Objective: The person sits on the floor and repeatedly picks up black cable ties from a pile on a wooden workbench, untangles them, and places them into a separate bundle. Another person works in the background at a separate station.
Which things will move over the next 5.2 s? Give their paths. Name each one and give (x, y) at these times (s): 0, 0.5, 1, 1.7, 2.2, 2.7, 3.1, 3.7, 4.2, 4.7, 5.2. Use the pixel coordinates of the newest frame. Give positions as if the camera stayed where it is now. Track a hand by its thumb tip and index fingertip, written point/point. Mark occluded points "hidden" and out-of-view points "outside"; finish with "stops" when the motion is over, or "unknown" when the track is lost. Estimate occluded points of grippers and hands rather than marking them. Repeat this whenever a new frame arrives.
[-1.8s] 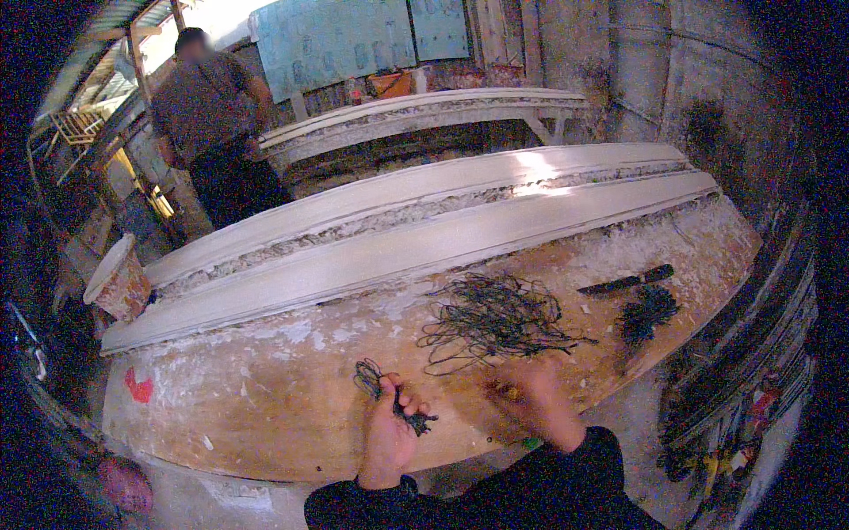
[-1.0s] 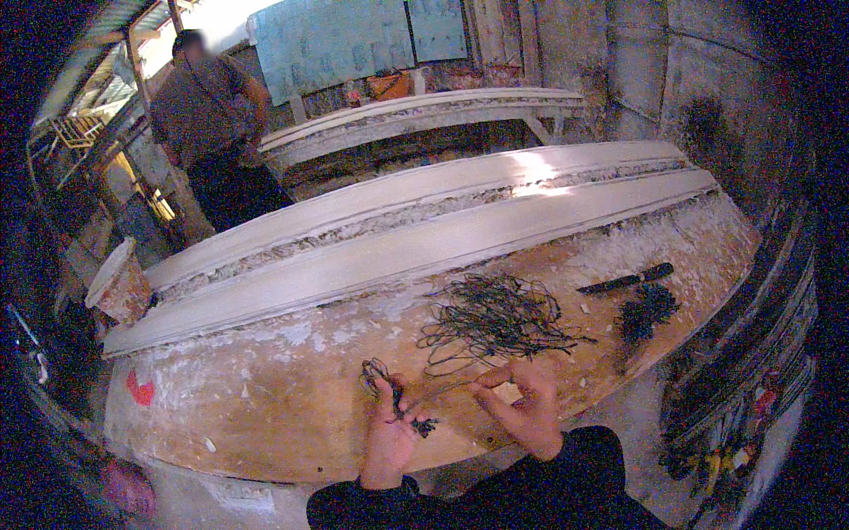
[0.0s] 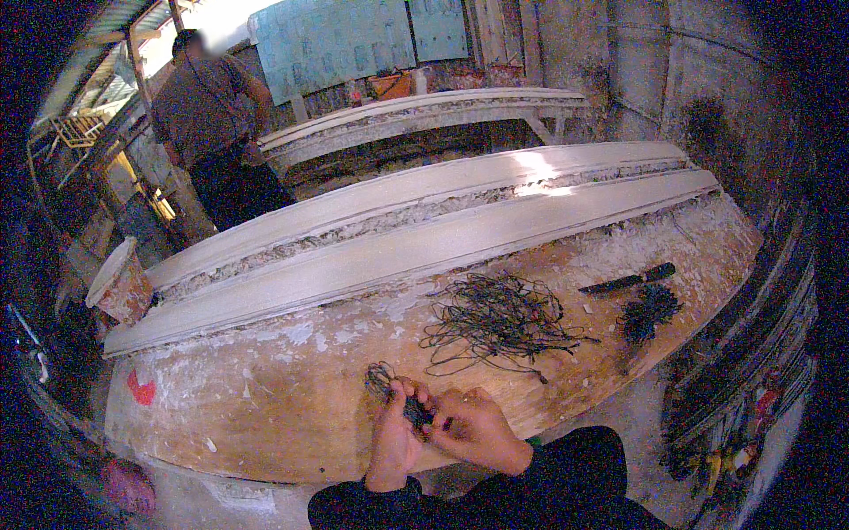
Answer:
left hand: (393, 381)/(409, 393) (362, 380)/(395, 386) (360, 383)/(403, 381) (413, 389)/(426, 386) (380, 379)/(401, 390) (376, 379)/(398, 390) (380, 378)/(404, 386) (414, 394)/(418, 390) (394, 381)/(408, 385) (382, 380)/(396, 378) (384, 380)/(398, 378)
right hand: (428, 434)/(437, 427) (510, 377)/(507, 364) (487, 388)/(492, 378) (435, 419)/(432, 410) (509, 367)/(507, 353) (519, 363)/(518, 356) (501, 374)/(497, 362) (443, 422)/(442, 416) (469, 405)/(468, 396) (514, 353)/(513, 336) (508, 355)/(506, 338)

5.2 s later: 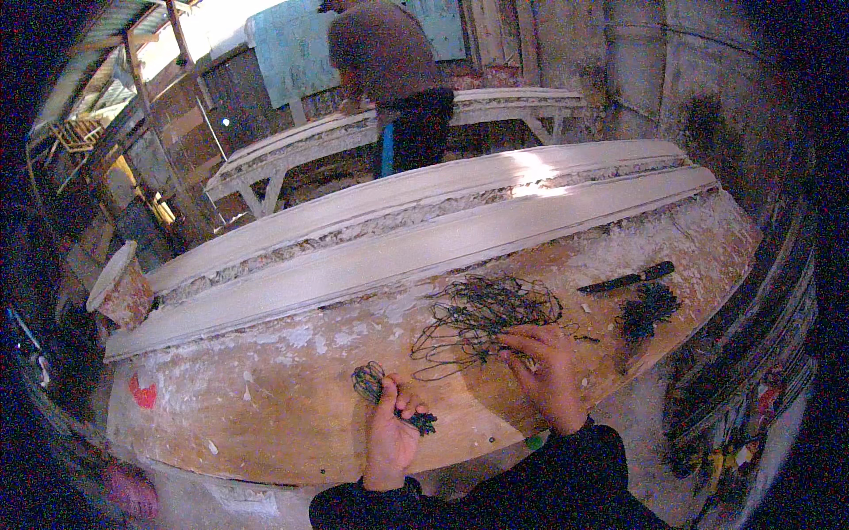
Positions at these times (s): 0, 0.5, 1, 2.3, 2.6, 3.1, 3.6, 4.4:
single black looped tie: hidden hidden hidden (456, 367) (453, 364) (435, 373) hidden hidden
left hand: (383, 381)/(397, 379) (384, 382)/(400, 378) (379, 384)/(393, 377) (362, 382)/(393, 395) (364, 381)/(395, 392) (383, 384)/(410, 382) (403, 384)/(418, 382) (387, 379)/(404, 385)
right hand: (506, 356)/(504, 338) (512, 361)/(507, 338) (447, 431)/(434, 419) (483, 379)/(478, 369) (486, 375)/(482, 364) (475, 386)/(474, 378) (449, 409)/(444, 402) (475, 385)/(472, 367)

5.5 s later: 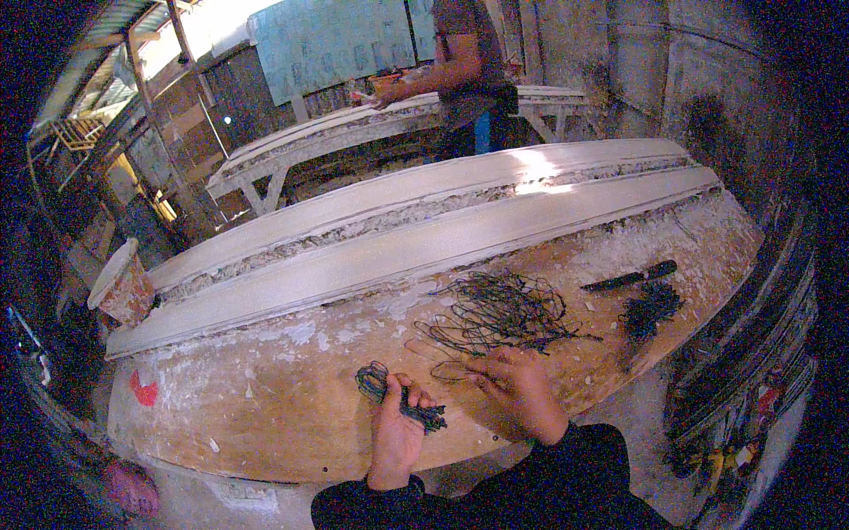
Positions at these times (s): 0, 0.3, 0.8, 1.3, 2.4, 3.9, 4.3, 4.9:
bundle of black looped ties: (399, 400) (403, 399) (405, 399) (397, 399) (441, 409) (407, 409) stops
single black looped tie: (444, 358) (419, 373) hidden hidden hidden hidden hidden hidden
left hand: (388, 378)/(407, 382) (404, 383)/(416, 380) (409, 383)/(414, 381) (388, 377)/(401, 384) (460, 421)/(457, 408) (399, 386)/(412, 392) (392, 385)/(409, 392) (397, 385)/(411, 384)
right hand: (478, 380)/(474, 367) (453, 404)/(447, 389) (442, 416)/(436, 401) (452, 417)/(440, 401) (452, 405)/(454, 397) (515, 456)/(533, 448) (488, 386)/(490, 369) (553, 362)/(556, 354)

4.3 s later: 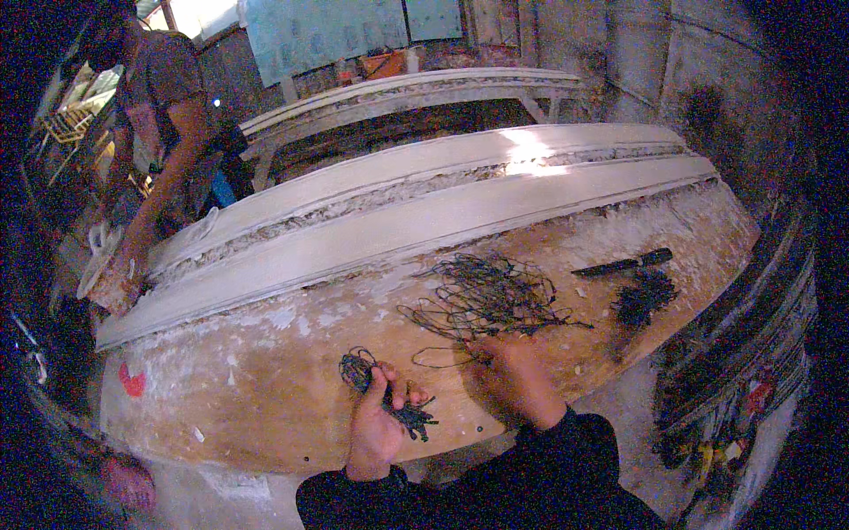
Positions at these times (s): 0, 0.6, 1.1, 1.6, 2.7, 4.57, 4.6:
right hand: (474, 370)/(476, 352) (542, 347)/(546, 338) (431, 423)/(420, 415) (427, 426)/(418, 417) (502, 372)/(487, 348) (458, 365)/(457, 356) (458, 365)/(457, 357)

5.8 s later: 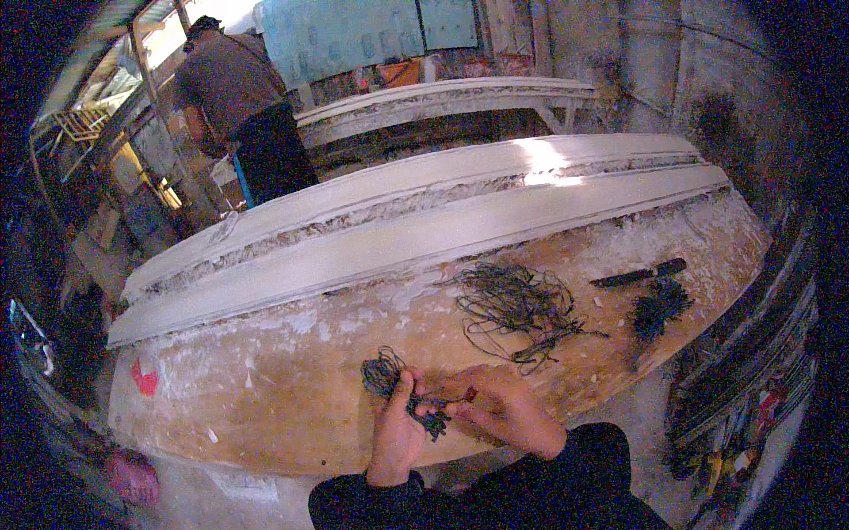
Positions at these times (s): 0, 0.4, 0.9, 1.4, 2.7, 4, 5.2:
left hand: (405, 374)/(414, 377) (399, 374)/(413, 377) (387, 374)/(408, 376) (406, 385)/(422, 378) (386, 372)/(401, 373) (392, 373)/(400, 369) (430, 388)/(427, 374)
right hand: (454, 411)/(445, 387) (488, 401)/(482, 388) (512, 370)/(507, 358) (446, 408)/(438, 393) (498, 381)/(491, 362) (526, 368)/(525, 345) (446, 442)/(426, 408)

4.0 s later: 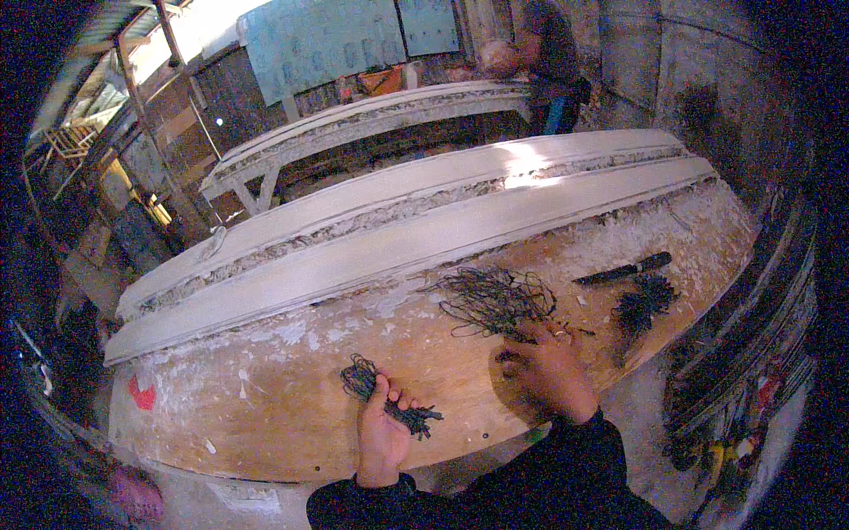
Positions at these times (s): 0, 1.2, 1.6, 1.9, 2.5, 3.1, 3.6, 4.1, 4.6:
left hand: (378, 378)/(386, 375) (414, 392)/(412, 378) (382, 378)/(398, 383) (372, 378)/(391, 382) (371, 376)/(390, 381) (372, 377)/(393, 380) (410, 389)/(412, 379) (386, 377)/(397, 377) (382, 379)/(392, 377)
right hand: (511, 369)/(509, 346) (433, 444)/(411, 411) (449, 432)/(428, 405) (528, 343)/(531, 321) (524, 346)/(528, 330) (514, 355)/(501, 344) (443, 417)/(441, 412) (462, 387)/(464, 373) (484, 377)/(475, 362)

